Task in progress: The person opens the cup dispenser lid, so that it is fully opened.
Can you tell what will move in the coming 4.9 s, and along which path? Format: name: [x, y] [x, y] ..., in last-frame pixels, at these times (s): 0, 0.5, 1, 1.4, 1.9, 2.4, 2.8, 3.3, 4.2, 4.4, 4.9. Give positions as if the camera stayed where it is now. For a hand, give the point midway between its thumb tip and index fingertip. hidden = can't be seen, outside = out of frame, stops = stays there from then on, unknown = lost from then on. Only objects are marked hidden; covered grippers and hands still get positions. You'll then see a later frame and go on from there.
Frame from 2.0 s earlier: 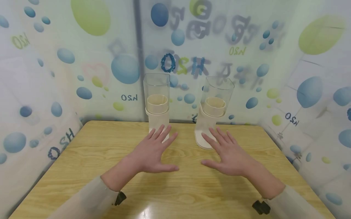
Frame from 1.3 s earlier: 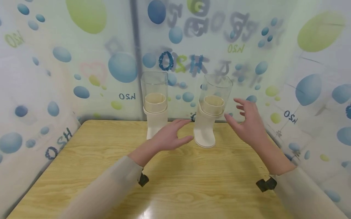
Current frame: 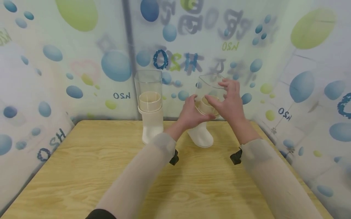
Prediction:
clear plastic dispenser lid: [211, 94] [211, 94] [211, 94] [211, 94] [211, 93] [212, 94] [211, 94] [210, 94] [212, 93] [213, 92] [218, 87]
right hand: [211, 89] [213, 90] [210, 87] [208, 86] [207, 87] [209, 85] [208, 85] [207, 86] [209, 82] [210, 82] [221, 75]

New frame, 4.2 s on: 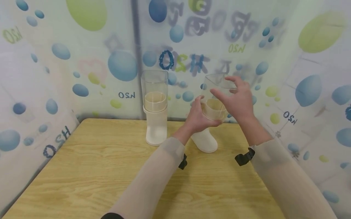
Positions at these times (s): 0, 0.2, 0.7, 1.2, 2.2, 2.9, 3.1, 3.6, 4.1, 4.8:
clear plastic dispenser lid: [218, 94] [219, 94] [225, 89] [247, 88] [253, 124] [250, 128] [248, 127] [246, 124] stops
right hand: [215, 83] [217, 84] [228, 77] [250, 78] [256, 112] [248, 120] [246, 118] [244, 116] stops

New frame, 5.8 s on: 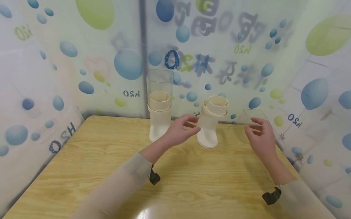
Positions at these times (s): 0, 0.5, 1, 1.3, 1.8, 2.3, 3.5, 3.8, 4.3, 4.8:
left hand: [196, 123] [168, 134] [149, 126] [146, 118] [144, 100] [152, 96] [156, 102] [158, 104] stops
right hand: [246, 122] [212, 138] [192, 132] [184, 118] [170, 87] [155, 85] [163, 90] [165, 91] [158, 87] [160, 85]

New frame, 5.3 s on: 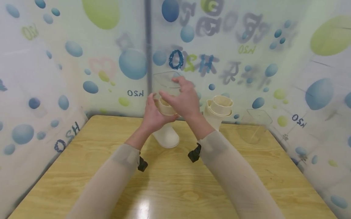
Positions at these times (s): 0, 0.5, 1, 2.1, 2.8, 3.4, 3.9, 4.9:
clear plastic dispenser lid: [166, 91] [168, 89] [169, 89] [172, 90] [185, 81] [207, 93] [213, 107] [238, 145]
right hand: [164, 85] [166, 84] [167, 84] [170, 84] [189, 76] [209, 91] [218, 103] [244, 137]

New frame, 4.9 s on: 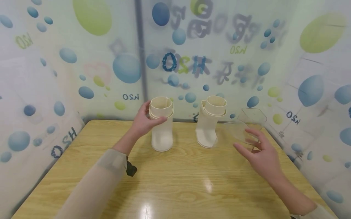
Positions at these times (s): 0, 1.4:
clear plastic dispenser lid: [231, 145] [259, 145]
right hand: [237, 137] [264, 135]

